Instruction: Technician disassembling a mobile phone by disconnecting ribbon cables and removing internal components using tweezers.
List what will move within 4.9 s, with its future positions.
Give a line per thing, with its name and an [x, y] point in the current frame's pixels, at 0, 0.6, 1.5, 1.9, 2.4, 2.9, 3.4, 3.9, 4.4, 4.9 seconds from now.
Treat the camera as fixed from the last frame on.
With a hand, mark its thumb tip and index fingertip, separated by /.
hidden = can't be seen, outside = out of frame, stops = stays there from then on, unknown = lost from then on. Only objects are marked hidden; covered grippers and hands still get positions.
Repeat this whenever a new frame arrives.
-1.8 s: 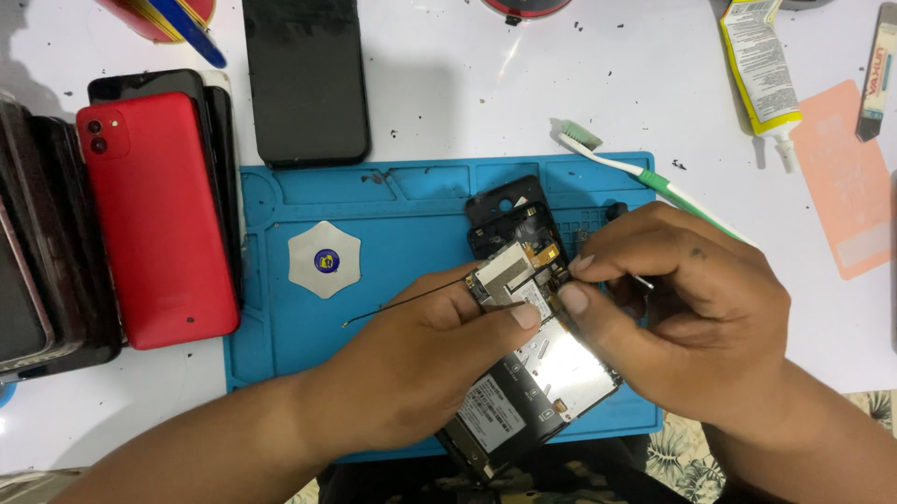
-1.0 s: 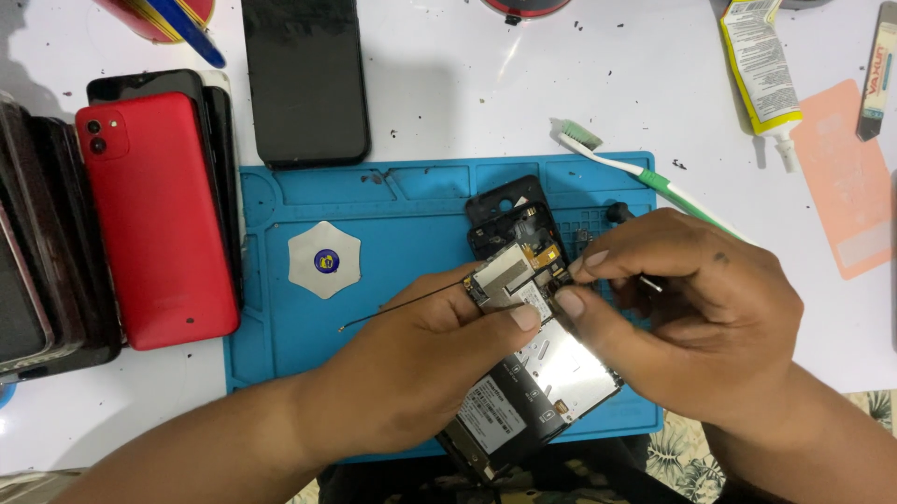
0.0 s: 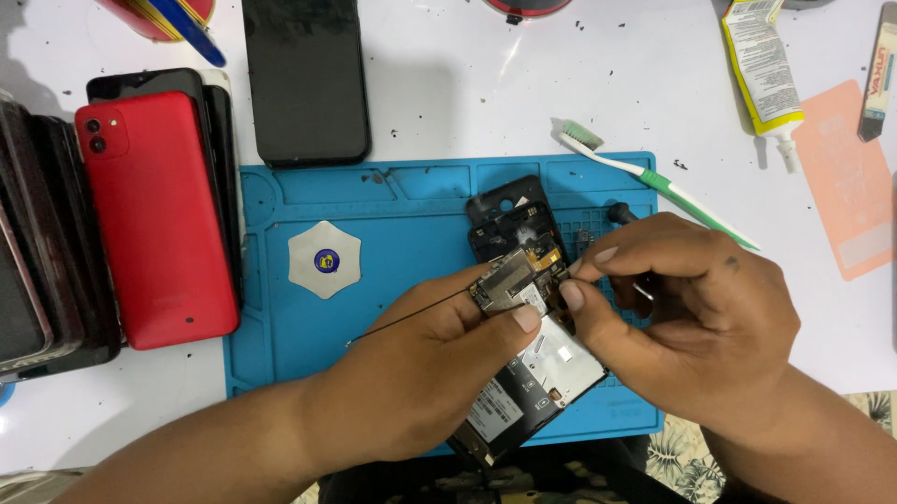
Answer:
phone chassis with white label: [521, 367] [523, 370] [524, 371] [523, 373] [525, 372] [524, 363] [525, 370] [536, 369] [517, 317] [525, 311]
phone motherboard with antenna wire: [506, 284] [507, 284] [503, 281] [505, 285] [505, 285] [499, 278] [508, 282] [561, 306] [548, 257] [554, 259]
metal tweezers: [642, 290] [650, 293] [646, 288] [633, 297] [611, 293] [623, 281] [614, 272] [676, 272] [691, 256] [688, 245]
left hand: [535, 307]/[579, 300] [536, 308]/[576, 303] [534, 307]/[567, 312] [537, 305]/[573, 315] [536, 305]/[583, 285] [533, 298]/[573, 291] [540, 309]/[567, 310] [514, 344]/[573, 251] [494, 276]/[524, 193] [513, 288]/[524, 186]
right hand: [570, 287]/[609, 260] [570, 292]/[609, 264] [568, 296]/[614, 267] [556, 298]/[598, 269] [558, 290]/[593, 257] [571, 282]/[579, 254] [568, 281]/[575, 246] [620, 291]/[611, 263] [610, 252]/[616, 240] [614, 239]/[624, 228]

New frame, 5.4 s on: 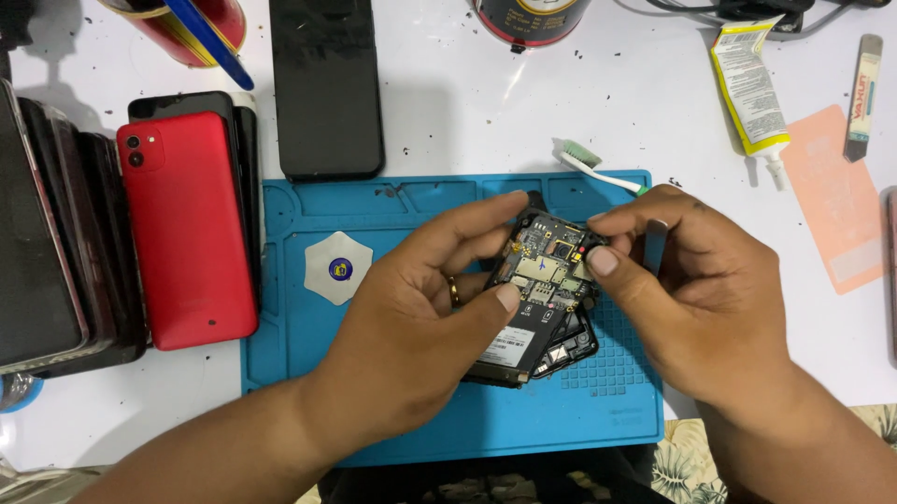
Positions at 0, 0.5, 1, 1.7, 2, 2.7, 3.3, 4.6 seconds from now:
phone chassis with white label: [527, 308] [527, 317] [529, 332] [523, 345] [524, 336] [533, 322] [532, 319] [470, 218]
phone motherboard with antenna wire: [549, 263] [550, 276] [539, 277] [534, 286] [532, 283] [542, 281] [540, 273] [468, 163]
metal tweezers: [655, 248] [655, 264] [646, 265] [634, 277] [641, 275] [627, 260] [628, 256] [655, 197]
left hand: [516, 290]/[522, 199] [525, 284]/[539, 233] [531, 287]/[530, 248] [543, 311]/[531, 244] [543, 305]/[532, 249] [519, 274]/[535, 274] [539, 304]/[543, 252] [449, 200]/[457, 151]
right hand: [598, 246]/[597, 227] [601, 260]/[606, 242] [587, 276]/[577, 230] [584, 307]/[572, 241] [575, 299]/[572, 242] [587, 277]/[591, 275] [577, 275]/[580, 259] [627, 215]/[597, 194]

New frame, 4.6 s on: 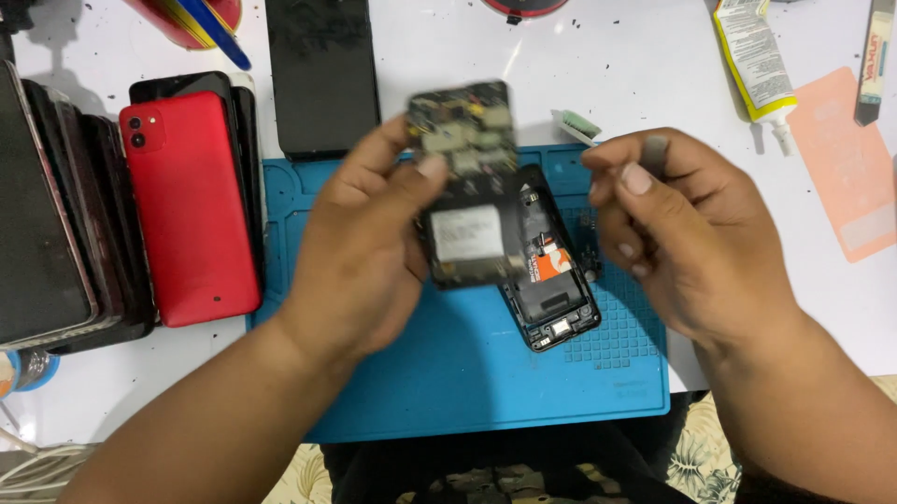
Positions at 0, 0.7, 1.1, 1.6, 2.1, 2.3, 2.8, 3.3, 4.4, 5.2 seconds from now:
phone chassis with white label: [465, 186] [421, 164] [427, 168] [408, 147] [466, 200] [505, 294] [502, 310] [498, 303] [507, 310] [516, 308]
phone motherboard with antenna wire: [461, 130] [405, 105] [410, 110] [390, 89] [460, 138] [511, 205] hidden hidden hidden hidden
black plastic phone midframe: [547, 269] [547, 269] [543, 266] [546, 277] [586, 286] [579, 304] [540, 293] [530, 279] [537, 274] [541, 265]
metal tweezers: [652, 158] [644, 179] [608, 208] [610, 214] [667, 202] [650, 214] [705, 195] [608, 242] [579, 254] [581, 231]
left hand: [442, 166]/[451, 120] [376, 127]/[388, 94] [379, 129]/[395, 109] [365, 109]/[379, 76] [442, 164]/[481, 175] [513, 229]/[503, 279] [506, 233]/[527, 277] [501, 230]/[503, 284] [509, 242]/[501, 296] [528, 263]/[474, 302]
right hand: [623, 177]/[593, 160] [591, 186]/[598, 198] [564, 223]/[581, 233] [579, 229]/[601, 246] [617, 228]/[626, 255] [602, 237]/[628, 269] [613, 204]/[619, 212] [547, 249]/[538, 234] [528, 240]/[522, 226] [541, 219]/[550, 206]

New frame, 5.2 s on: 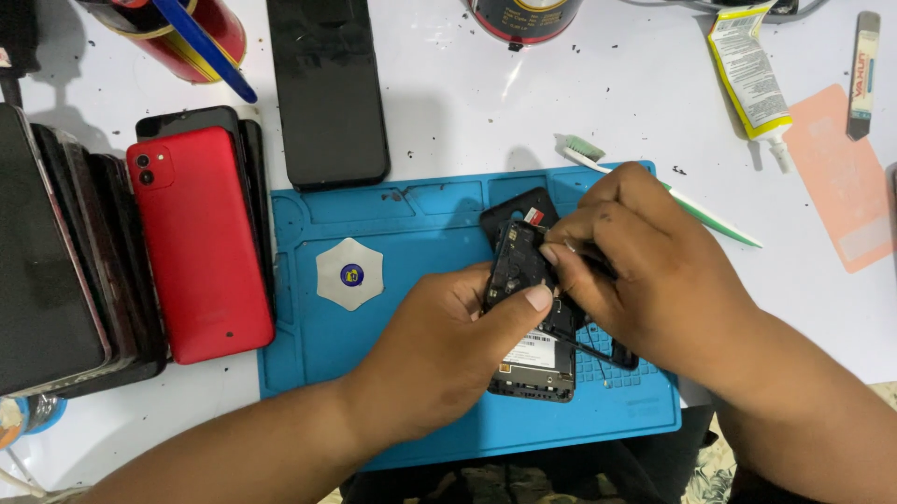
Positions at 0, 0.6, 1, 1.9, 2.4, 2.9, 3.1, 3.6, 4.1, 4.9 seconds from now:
phone chassis with white label: [534, 339] [529, 342] [533, 350] [534, 352] [521, 321] [524, 324] [519, 290] [442, 227] [413, 203] [419, 203]
phone motherboard with antenna wire: hidden hidden hidden hidden hidden hidden [511, 227] [437, 167] [403, 144] [403, 150]
black plastic phone midframe: [558, 297] [557, 298] [563, 307] [561, 312] [555, 282] [563, 264] [604, 253] [603, 251] [556, 276] [488, 296]
metal tweezers: [594, 260] [597, 245] [612, 246] [582, 274] [676, 237] [588, 330] [639, 299] [624, 266] hidden hidden
left hand: [543, 292]/[492, 334] [531, 285]/[488, 331] [540, 298]/[508, 342] [555, 309]/[501, 347] [520, 264]/[505, 320] [523, 262]/[528, 322] [494, 244]/[544, 267] [395, 182]/[459, 199] [364, 163]/[412, 157] [383, 173]/[373, 109]
right hand: [554, 249]/[563, 236] [559, 251]/[557, 242] [554, 255]/[553, 259] [555, 261]/[547, 248] [620, 225]/[598, 206] [537, 319]/[552, 312] [577, 287]/[589, 286] [593, 275]/[608, 292] [552, 325]/[558, 312] [547, 330]/[529, 331]

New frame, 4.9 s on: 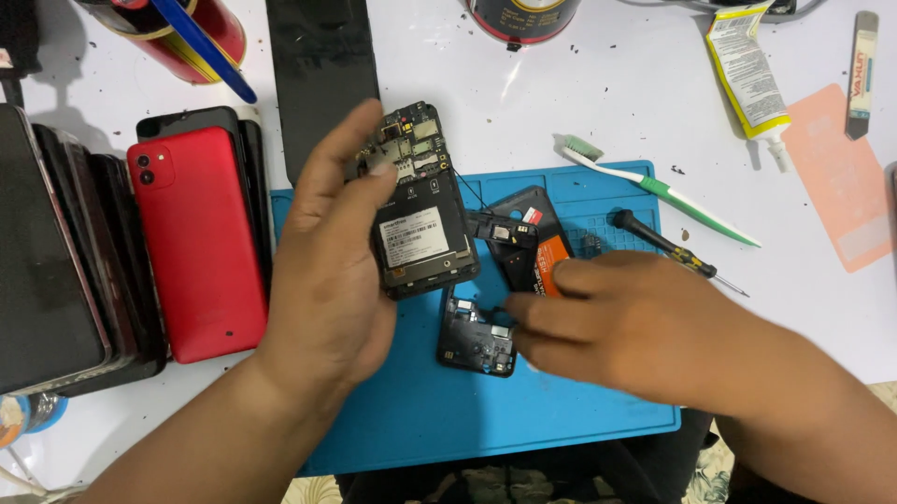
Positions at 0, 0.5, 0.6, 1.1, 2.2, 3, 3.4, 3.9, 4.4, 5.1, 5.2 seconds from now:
phone chassis with white label: [418, 202] [468, 203] [480, 209] [600, 285] [596, 301] [595, 306] [596, 304] [552, 312] [507, 279] [502, 272] [503, 271]
phone motherboard with antenna wire: [402, 148] [419, 167] [428, 176] [565, 336] [569, 354] [571, 359] [569, 358] [543, 365] [496, 332] stops
black plastic phone midframe: [486, 294] [494, 225] stops
metal tweezers: hidden [626, 275] [635, 254] [700, 188] [680, 193] [678, 200] [692, 199] [629, 213] [621, 243] [646, 266] [648, 266]
left hand: [382, 171]/[372, 108] [435, 211]/[397, 162] [448, 222]/[420, 171] [532, 284]/[565, 264] [540, 302]/[558, 288] [545, 305]/[548, 214] [543, 309]/[570, 284] [504, 268]/[510, 289] [468, 222]/[498, 217] stops
right hand: [546, 328]/[527, 329] [562, 295]/[531, 277] [568, 268]/[548, 256] [651, 196]/[645, 203] [628, 210]/[624, 226] [623, 215]/[618, 231] [635, 214]/[628, 228] [607, 225]/[567, 234] [611, 297]/[589, 230] [617, 276]/[626, 277] [619, 278]/[624, 280]

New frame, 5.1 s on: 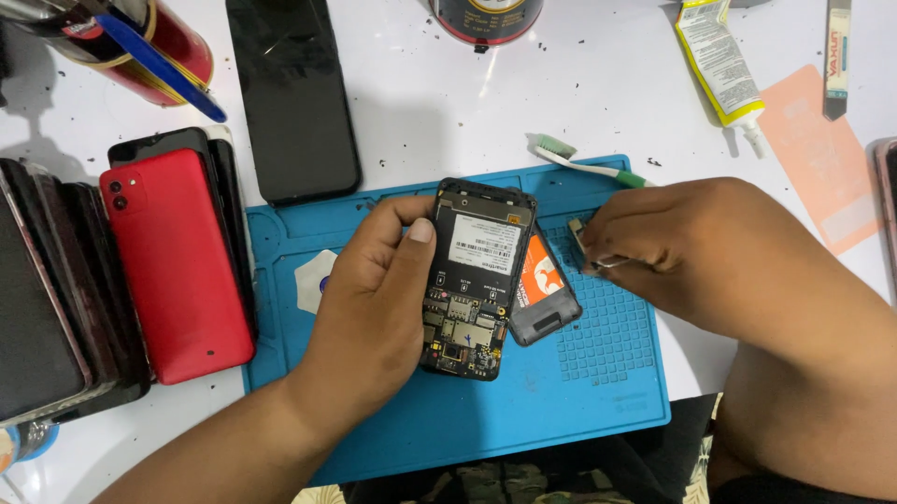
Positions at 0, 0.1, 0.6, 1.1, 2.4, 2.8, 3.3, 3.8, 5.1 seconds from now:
phone chassis with white label: [472, 277] [474, 276] [478, 279] [478, 281] [517, 319] [518, 320] [519, 315] [521, 321] [523, 336]
phone motherboard with antenna wire: [464, 333] [465, 332] [467, 335] [468, 339] [501, 371] [502, 372] [502, 367] [503, 371] [514, 384]
metal tweezers: [621, 262] [624, 262] [617, 259] [620, 258] [622, 223] [618, 235] [620, 228] [621, 232] [604, 268]
small blue circuit board: [580, 241] [582, 239] [581, 241] [583, 243] [537, 237] [534, 239] [531, 241] [531, 252] [519, 275]
left hand: [428, 224]/[462, 217] [428, 225]/[463, 218] [432, 226]/[466, 219] [433, 228]/[466, 219] [487, 276]/[513, 270] [487, 278]/[511, 272] [489, 278]/[511, 272] [492, 282]/[516, 277] [511, 300]/[504, 307]
right hand: [593, 273]/[602, 273] [596, 275]/[600, 277] [601, 274]/[599, 277] [596, 280]/[610, 283] [558, 247]/[561, 236] [549, 252]/[557, 239] [549, 253]/[553, 234] [553, 256]/[548, 245] [537, 279]/[526, 258]

